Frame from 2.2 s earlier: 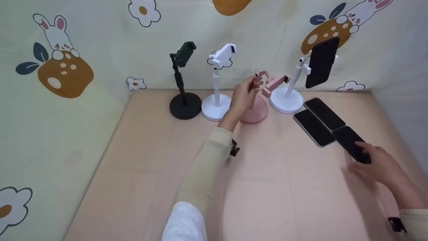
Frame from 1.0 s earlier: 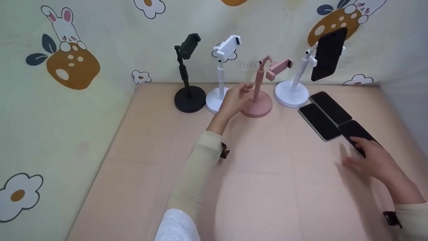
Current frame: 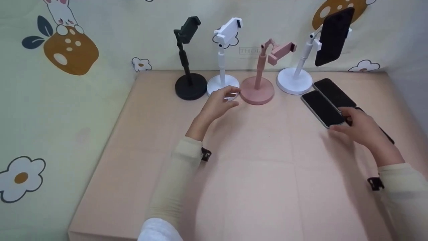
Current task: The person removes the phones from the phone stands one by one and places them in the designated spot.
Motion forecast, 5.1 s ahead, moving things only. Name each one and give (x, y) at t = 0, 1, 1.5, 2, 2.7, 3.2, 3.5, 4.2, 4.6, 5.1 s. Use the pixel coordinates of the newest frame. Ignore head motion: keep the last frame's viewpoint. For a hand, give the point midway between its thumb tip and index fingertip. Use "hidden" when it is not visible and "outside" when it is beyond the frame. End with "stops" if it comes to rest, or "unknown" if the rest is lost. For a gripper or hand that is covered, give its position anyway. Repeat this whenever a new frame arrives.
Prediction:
white phone stand: (304, 57) (304, 57) (304, 57) (304, 56) (307, 55) (314, 61) (316, 71) (286, 87) (264, 97) (251, 101)
black smartphone: (334, 37) (334, 37) (334, 37) (335, 37) (339, 46) (349, 56) (354, 65) (332, 67) (300, 78) (283, 80)
left hand: (238, 98) (223, 107) (218, 108) (211, 107) (207, 109) (214, 112) stops
right hand: (332, 120) (305, 86) (299, 69) (298, 62) (298, 58) (303, 67) (304, 78) (275, 96) (254, 106) (243, 110)

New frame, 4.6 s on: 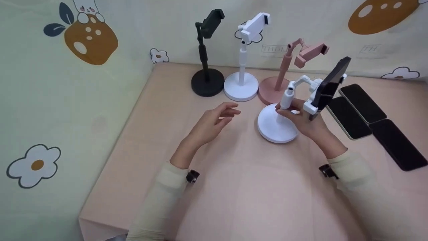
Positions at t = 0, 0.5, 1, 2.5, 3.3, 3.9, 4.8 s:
white phone stand: (286, 101) (272, 104) (270, 104) (275, 103) stops
black smartphone: (331, 86) (311, 87) (309, 85) (313, 85) (314, 83) (315, 82) (323, 106)
left hand: (233, 114) (234, 113) (237, 112) (283, 110) (295, 110) (293, 109) (293, 106)
right hand: (274, 110) (261, 113) (260, 112) (310, 97) (301, 99) (302, 98) (310, 118)

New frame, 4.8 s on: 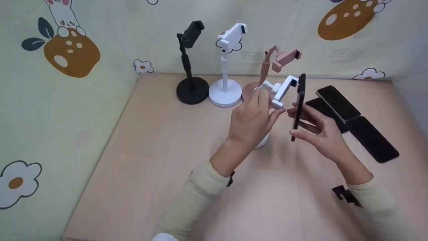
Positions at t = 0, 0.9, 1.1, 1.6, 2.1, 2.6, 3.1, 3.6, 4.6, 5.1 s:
white phone stand: (256, 104) (255, 107) (254, 107) (254, 107) (254, 107) (254, 107) (254, 107) (254, 107) (256, 107) (273, 104)
black smartphone: (299, 106) (353, 132) (356, 143) (357, 157) stops
left hand: (273, 108) (251, 105) (246, 105) (240, 109) (236, 113) (236, 115) (234, 116) (230, 119) (230, 127) (231, 128)
right hand: (290, 118) (352, 145) (358, 154) (365, 174) (364, 169) (363, 164) (313, 138) (268, 119) (253, 108) (270, 104)

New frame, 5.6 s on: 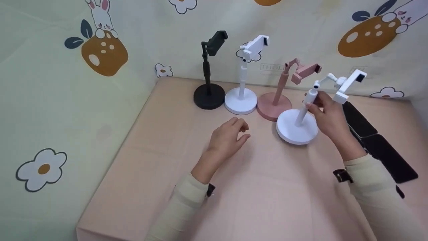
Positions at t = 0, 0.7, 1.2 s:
white phone stand: (309, 100) (322, 86) (328, 78)
right hand: (305, 101) (320, 83) (326, 77)

